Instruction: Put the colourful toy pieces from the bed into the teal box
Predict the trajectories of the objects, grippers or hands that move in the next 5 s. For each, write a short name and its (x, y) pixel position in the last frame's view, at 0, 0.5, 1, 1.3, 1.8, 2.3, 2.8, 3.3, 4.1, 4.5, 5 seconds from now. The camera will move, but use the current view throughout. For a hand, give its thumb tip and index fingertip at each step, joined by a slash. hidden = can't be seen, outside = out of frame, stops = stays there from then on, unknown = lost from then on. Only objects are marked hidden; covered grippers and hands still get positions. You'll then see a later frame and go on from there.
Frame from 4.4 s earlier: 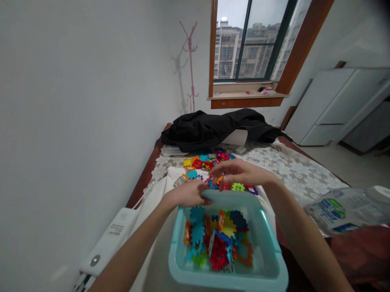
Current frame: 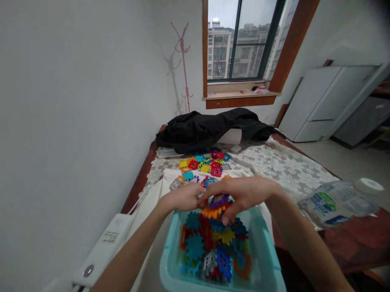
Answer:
bunch of orange and purple toy pieces: (216, 207) (204, 254) stops
bunch of yellow and green toy pieces: hidden (233, 185) (235, 191) (232, 194) (229, 193) (228, 192) (228, 193) (227, 195) (223, 194) (223, 192) (221, 191)
right hand: (226, 228)/(202, 208) (232, 196)/(224, 174) (230, 192)/(231, 184) (231, 205)/(225, 180) (229, 204)/(223, 183) (232, 199)/(225, 189) (231, 199)/(224, 186) (229, 204)/(219, 191) (227, 202)/(222, 193) (228, 197)/(221, 191) (227, 194)/(220, 188)

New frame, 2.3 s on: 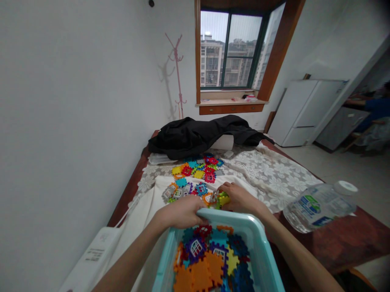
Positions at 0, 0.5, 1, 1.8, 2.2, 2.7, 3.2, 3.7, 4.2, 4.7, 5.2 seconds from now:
bunch of yellow and green toy pieces: (222, 199) (222, 200) (221, 202) (218, 201) (217, 199) (215, 198) (218, 190) (213, 198) stops
grey window tile: hidden hidden hidden hidden hidden hidden hidden (208, 191) (203, 185) (202, 183) (209, 187)
left hand: (207, 228)/(198, 227) (206, 228)/(199, 227) (206, 228)/(199, 227) (205, 227)/(198, 226) (205, 227)/(199, 226) (204, 227)/(199, 227) (211, 202)/(210, 211) (211, 191)/(210, 188) (205, 184)/(201, 184) (203, 183)/(200, 181) (209, 190)/(207, 184)
right hand: (227, 206)/(219, 196) (225, 206)/(218, 193) (224, 211)/(213, 198) (222, 209)/(216, 200) (222, 204)/(215, 198) (221, 200)/(214, 195) (219, 191)/(217, 187) (215, 202)/(206, 194) (246, 171)/(242, 166) (250, 166)/(247, 167) (216, 184)/(215, 186)

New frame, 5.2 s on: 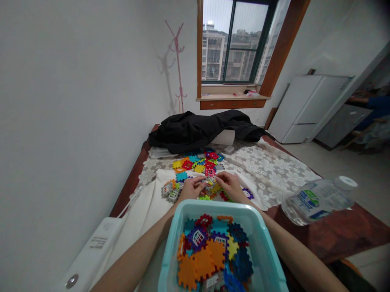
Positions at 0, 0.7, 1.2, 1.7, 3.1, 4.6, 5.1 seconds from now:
grey window tile: (209, 181) (206, 180) (206, 179) (209, 181) (210, 183) (221, 249) (221, 249)
left hand: (209, 183)/(208, 178) (209, 184)/(204, 180) (204, 178)/(204, 178) (210, 184)/(208, 181) (211, 189)/(211, 183) (200, 175)/(202, 176) (199, 178)/(204, 176)
right hand: (216, 178)/(215, 180) (216, 180)/(216, 182) (215, 181)/(214, 180) (214, 182)/(215, 181) (214, 183)/(215, 182) (228, 179)/(222, 178) (216, 191)/(212, 183)

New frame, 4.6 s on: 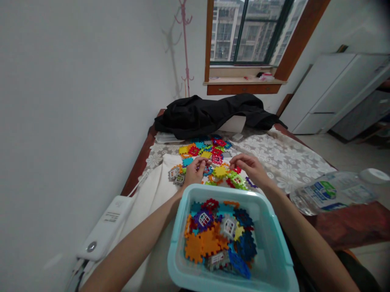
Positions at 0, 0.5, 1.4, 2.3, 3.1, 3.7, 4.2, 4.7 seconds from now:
teal plastic box: (229, 238) (229, 238) (229, 238) (229, 238) (229, 238) (229, 238) (238, 248) (246, 263)
bunch of yellow and green toy pieces: (220, 172) (221, 171) (245, 154) hidden hidden hidden hidden hidden
orange window tile: hidden hidden hidden hidden hidden (199, 155) (197, 258) hidden
lime green gear pieces: hidden hidden (224, 179) (224, 179) (224, 179) (224, 179) (224, 179) (224, 187)
left hand: (206, 161)/(208, 162) (205, 164)/(209, 162) (205, 166)/(210, 162) (204, 166)/(210, 164) (207, 169)/(212, 168) (201, 156)/(203, 156) (196, 207)/(207, 191) (190, 257)/(202, 225)
right hand: (236, 166)/(230, 165) (222, 178)/(217, 170) (240, 152)/(238, 152) (253, 154)/(251, 152) (232, 184)/(227, 173) (226, 175)/(226, 172) (224, 189)/(216, 174) (222, 193)/(218, 177)

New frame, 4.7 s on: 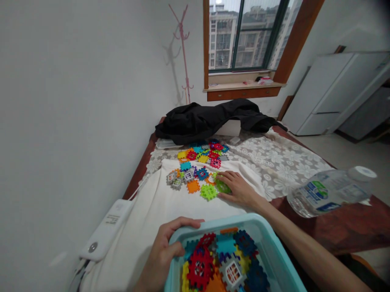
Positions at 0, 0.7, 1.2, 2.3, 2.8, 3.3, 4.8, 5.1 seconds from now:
teal plastic box: (230, 260) (228, 269) (228, 265) (230, 261) (231, 261) (229, 258) (208, 241) (209, 239)
lime green gear pieces: (216, 189) (216, 191) (218, 190) (211, 194) (209, 194) (212, 191) (227, 245) (227, 245)
left hand: (181, 255)/(194, 226) (183, 261)/(196, 231) (182, 262)/(196, 230) (182, 261)/(194, 231) (182, 261)/(193, 230) (184, 260)/(193, 229) (167, 257)/(179, 227) (167, 257)/(179, 227)
right hand: (219, 195)/(215, 180) (220, 194)/(217, 181) (222, 190)/(218, 182) (212, 198)/(205, 185) (209, 202)/(202, 189) (210, 199)/(205, 185) (178, 200)/(166, 179) (184, 181)/(178, 174)

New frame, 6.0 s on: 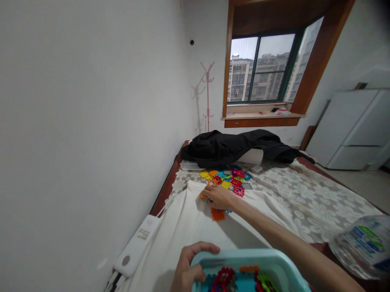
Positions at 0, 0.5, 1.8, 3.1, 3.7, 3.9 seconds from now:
teal plastic box: (246, 274) (247, 276) (233, 273) (246, 275) stops
bunch of grey and turquoise toy pieces: (207, 196) (222, 184) hidden (246, 285) stops
bunch of orange, blue and purple toy pieces: (219, 213) (219, 213) (219, 213) (215, 198) (228, 201) (229, 204)
right hand: (210, 202)/(202, 196) (220, 187)/(218, 182) outside (212, 206)/(214, 197) (228, 207)/(224, 196) (227, 209)/(224, 200)

